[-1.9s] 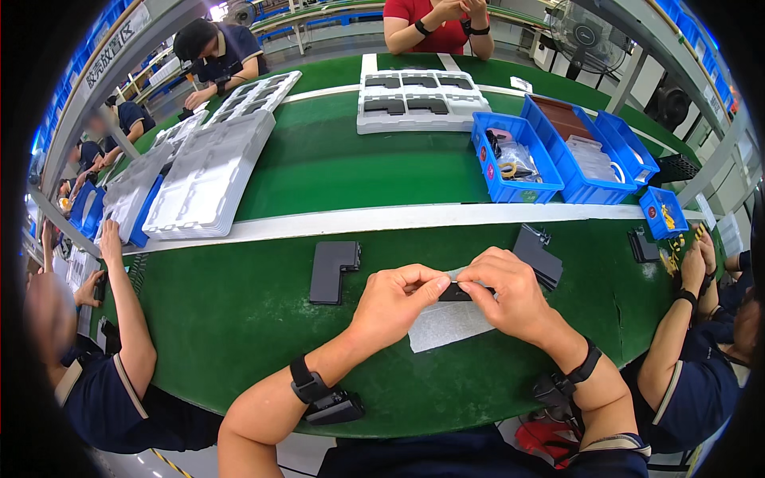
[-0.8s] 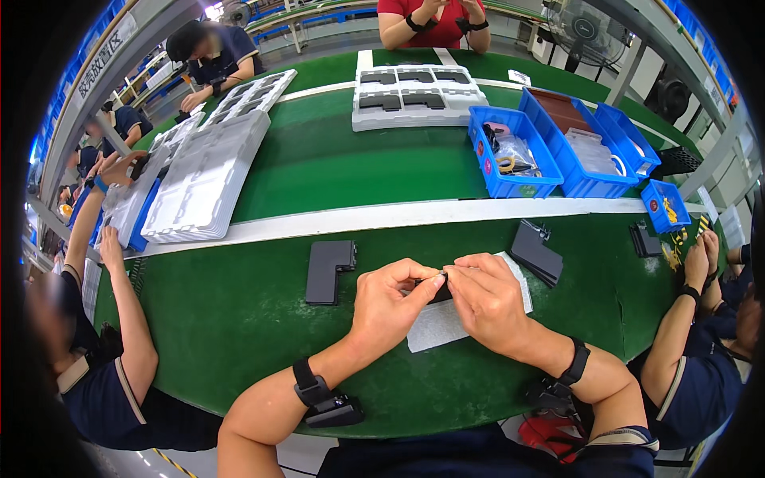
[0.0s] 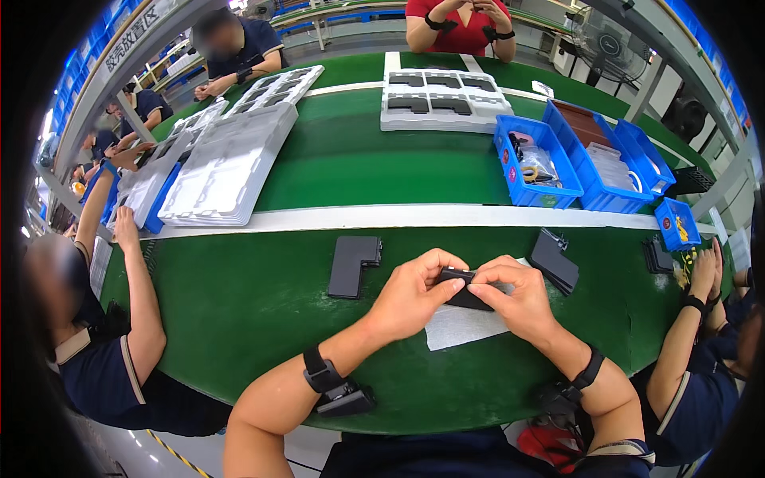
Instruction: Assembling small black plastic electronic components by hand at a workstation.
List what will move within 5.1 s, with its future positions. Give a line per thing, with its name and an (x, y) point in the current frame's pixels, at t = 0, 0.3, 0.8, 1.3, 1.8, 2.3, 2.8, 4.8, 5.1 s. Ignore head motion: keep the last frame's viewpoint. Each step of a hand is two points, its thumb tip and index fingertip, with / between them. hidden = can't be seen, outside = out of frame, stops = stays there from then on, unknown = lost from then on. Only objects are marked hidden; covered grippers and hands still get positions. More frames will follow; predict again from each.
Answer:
black L-shaped plastic panel: (464, 290) (360, 258) (375, 247) (348, 259) (348, 259) (348, 259) (348, 259) (348, 259) hidden
black L-shaped plastic panel: (553, 259) (553, 259) (546, 247) (543, 251) (468, 285) (471, 289) (473, 293) (467, 292) (349, 255)
left hand: (458, 280)/(460, 264) (383, 226)/(380, 224) (382, 260)/(378, 233) (426, 264)/(420, 232) (453, 274)/(453, 267) (456, 275)/(459, 268) (459, 287)/(457, 279) (458, 284)/(459, 269) (372, 220)/(367, 226)
right hand: (475, 288)/(475, 282) (496, 270)/(497, 256) (543, 262)/(556, 252) (546, 274)/(556, 257) (480, 294)/(494, 277) (494, 282)/(485, 275) (486, 283)/(487, 277) (478, 287)/(481, 283) (524, 265)/(535, 264)

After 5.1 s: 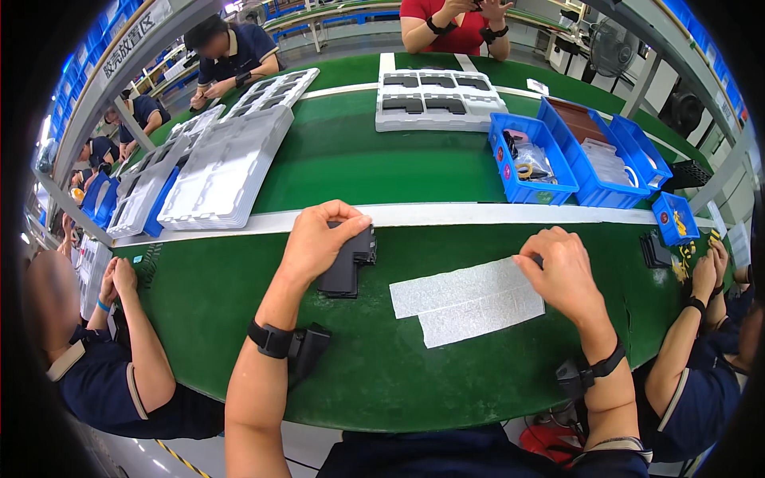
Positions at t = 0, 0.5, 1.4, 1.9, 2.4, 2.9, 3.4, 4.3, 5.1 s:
black L-shaped plastic panel: (538, 259) (540, 253) (469, 286) (468, 287) (469, 291) (464, 294) (461, 291) (462, 285) (345, 257)
left hand: (368, 221)/(363, 226) (397, 232)/(394, 228) (455, 282)/(453, 274) (448, 272)/(455, 269) (457, 279)/(458, 273) (455, 279)/(453, 282) (459, 279)/(457, 276) (457, 282)/(456, 269) (362, 217)/(358, 222)
right hand: (521, 263)/(531, 261) (546, 273)/(551, 246) (478, 277)/(486, 268) (486, 276)/(480, 266) (479, 283)/(482, 278) (472, 287)/(472, 279) (472, 282)/(472, 270) (473, 284)/(478, 277) (542, 269)/(558, 253)

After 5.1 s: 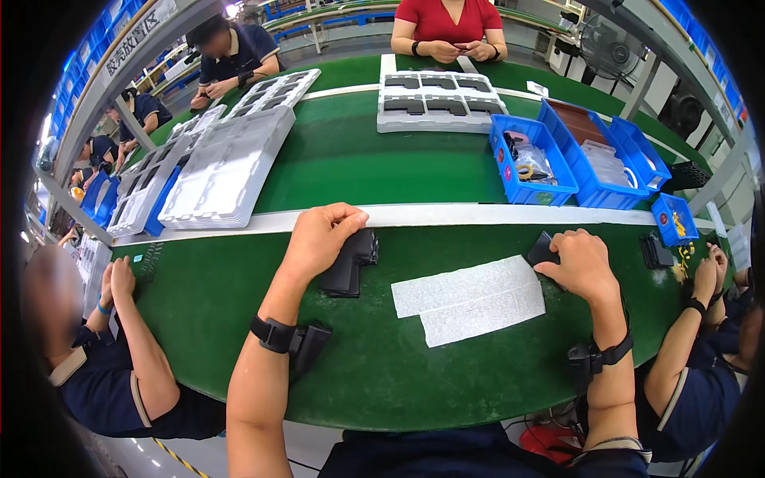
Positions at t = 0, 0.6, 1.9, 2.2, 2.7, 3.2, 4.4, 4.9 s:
black L-shaped plastic panel: (541, 251) (534, 234) (473, 288) (474, 294) (473, 288) (465, 289) stops
left hand: (364, 217)/(360, 223) (454, 283)/(455, 276) (453, 278)/(456, 274) (463, 283)/(461, 276) (458, 280)/(458, 276) (461, 278)/(457, 276) (456, 280)/(457, 268) (462, 280)/(460, 275)
right hand: (542, 269)/(557, 253) (540, 251)/(552, 236) (484, 279)/(482, 271) (480, 282)/(482, 279) (477, 282)/(474, 272) (473, 283)/(471, 271) (477, 275)/(476, 269) (472, 289)/(469, 275)

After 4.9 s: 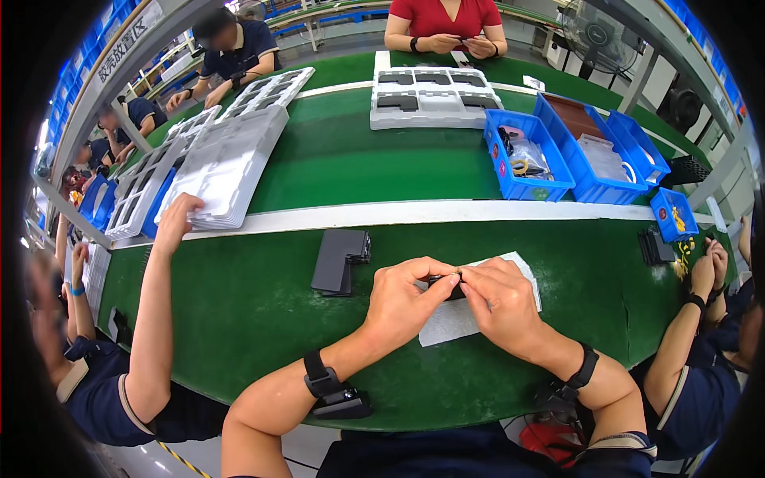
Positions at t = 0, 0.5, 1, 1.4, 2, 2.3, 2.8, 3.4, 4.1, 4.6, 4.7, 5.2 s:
black L-shaped plastic panel: (454, 289) (457, 283) (452, 288) (341, 250) (303, 259) (288, 262) (266, 268) stops
stack of black L-shaped panels: (655, 247) (655, 247) (655, 247) (655, 247) (655, 247) (655, 247) (655, 247) (633, 249) (554, 242) stops
black L-shaped plastic panel: hidden hidden hidden hidden hidden hidden hidden hidden (549, 238) (543, 237) (543, 235) (436, 268)
left hand: (455, 278)/(453, 272) (448, 277)/(446, 265) (452, 281)/(455, 268) (368, 216)/(364, 213) (358, 256)/(358, 227) (295, 265)/(298, 239) (388, 275)/(390, 230) (435, 277)/(440, 258) (443, 280)/(449, 263) (434, 280)/(440, 264) (434, 279)/(441, 264) (426, 253)/(427, 239)
right hand: (465, 287)/(463, 272) (471, 276)/(469, 264) (466, 278)/(466, 276) (465, 272)/(456, 265) (459, 281)/(455, 275) (505, 240)/(507, 230) (659, 222)/(661, 229) (635, 231)/(633, 245) (553, 258)/(566, 239) (545, 267)/(555, 235) (550, 264)/(557, 235) (460, 286)/(458, 268)

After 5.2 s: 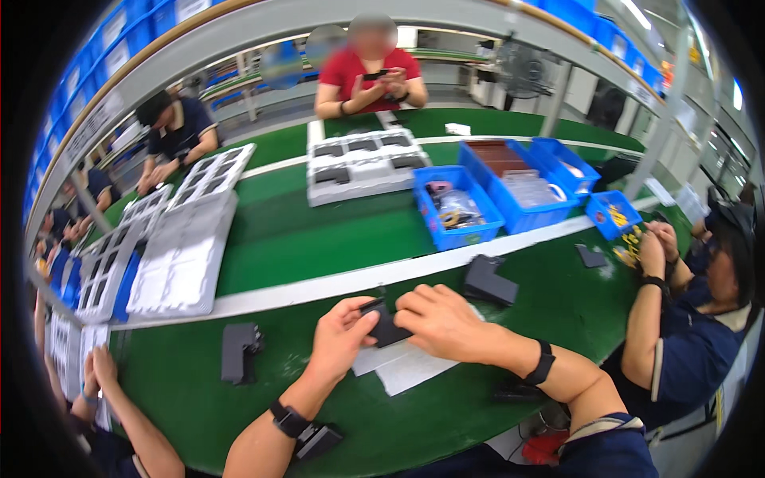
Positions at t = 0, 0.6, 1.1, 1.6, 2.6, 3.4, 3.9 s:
black L-shaped plastic panel: (387, 326) (405, 327) (404, 327) (404, 327) (408, 331) (397, 324) (400, 327)
left hand: (375, 315)/(374, 302) (392, 325)/(390, 316) (392, 324)/(391, 316) (385, 318)/(391, 315) (392, 325)/(392, 323) (390, 320)/(386, 313) (390, 324)/(387, 314)
right hand: (413, 337)/(407, 322) (408, 311)/(407, 303) (409, 314)/(408, 302) (420, 317)/(407, 311) (410, 325)/(407, 318) (407, 319)/(404, 307) (405, 325)/(406, 320)

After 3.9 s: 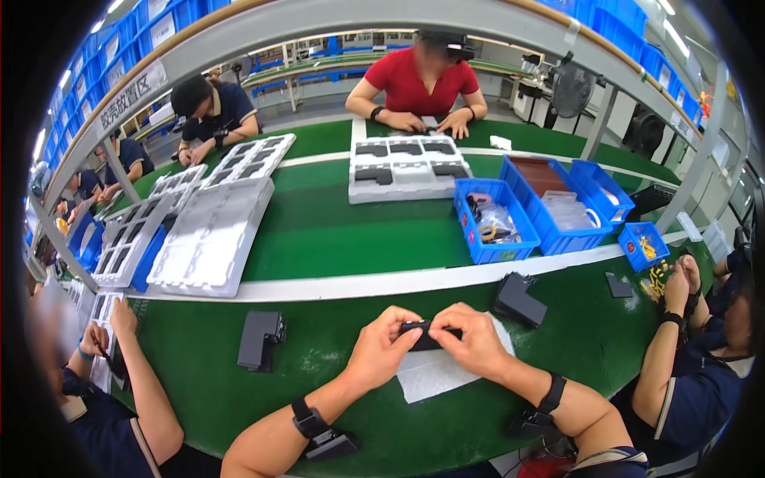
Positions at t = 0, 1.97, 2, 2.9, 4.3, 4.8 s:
black L-shaped plastic panel: (428, 336) (357, 318) stops
black L-shaped plastic panel: (520, 299) (460, 309) (449, 315) (423, 338) (429, 340) (433, 341)
left hand: (418, 331)/(416, 321) (387, 353)/(383, 297) (403, 349)/(390, 295) (415, 333)/(415, 321) (408, 338)/(408, 321) (412, 339)/(413, 325)
right hand: (434, 334)/(435, 329) (480, 330)/(470, 292) (468, 339)/(455, 303) (445, 349)/(441, 334) (429, 420)/(431, 401) (374, 447)/(378, 424)

